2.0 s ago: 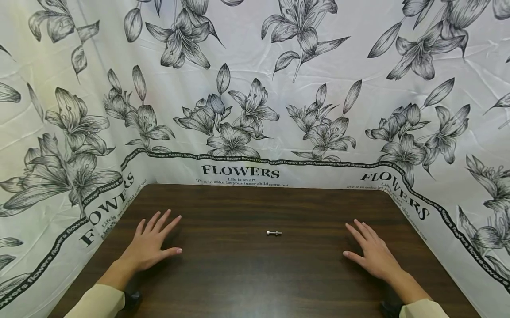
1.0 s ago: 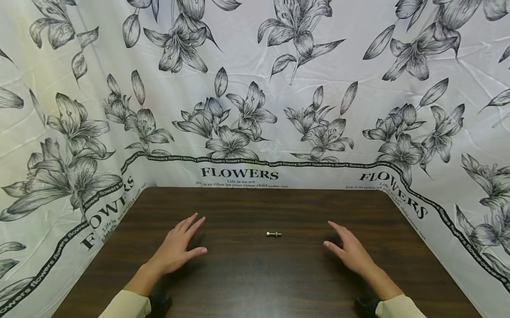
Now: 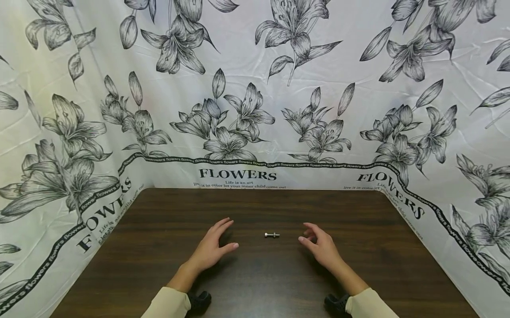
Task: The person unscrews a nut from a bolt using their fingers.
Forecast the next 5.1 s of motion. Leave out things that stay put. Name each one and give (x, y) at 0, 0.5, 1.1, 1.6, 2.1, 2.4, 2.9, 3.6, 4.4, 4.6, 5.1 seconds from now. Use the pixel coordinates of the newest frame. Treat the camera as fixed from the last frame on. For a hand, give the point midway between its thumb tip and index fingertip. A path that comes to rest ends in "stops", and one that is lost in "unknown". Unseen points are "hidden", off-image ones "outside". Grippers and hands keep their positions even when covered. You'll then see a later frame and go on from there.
silver metal bolt: (271, 235) (271, 235) (271, 235) (271, 235) (270, 234) (270, 235) (271, 235) (270, 230) (263, 217) (263, 216) (266, 222)
small silver hex nut: (275, 235) (275, 235) (275, 235) (275, 235) (274, 234) (274, 236) (274, 235) (274, 230) (267, 217) (266, 216) (270, 222)
left hand: (229, 234) (241, 231) (253, 234) (257, 234) (262, 235) (262, 236) (262, 237) (261, 232) (255, 217) (254, 216) (257, 222)
right hand: (297, 233) (289, 232) (281, 234) (272, 235) (272, 238) (272, 239) (272, 237) (272, 232) (266, 219) (265, 219) (269, 226)

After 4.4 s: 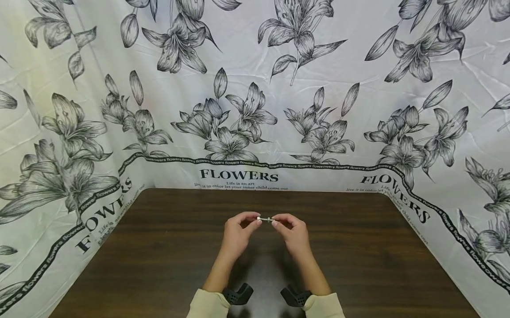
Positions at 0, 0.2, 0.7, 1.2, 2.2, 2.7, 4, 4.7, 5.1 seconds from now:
right hand: (267, 222) (266, 221) (270, 228) (268, 229) (265, 227) (267, 230) (265, 227) (265, 229) (265, 232)

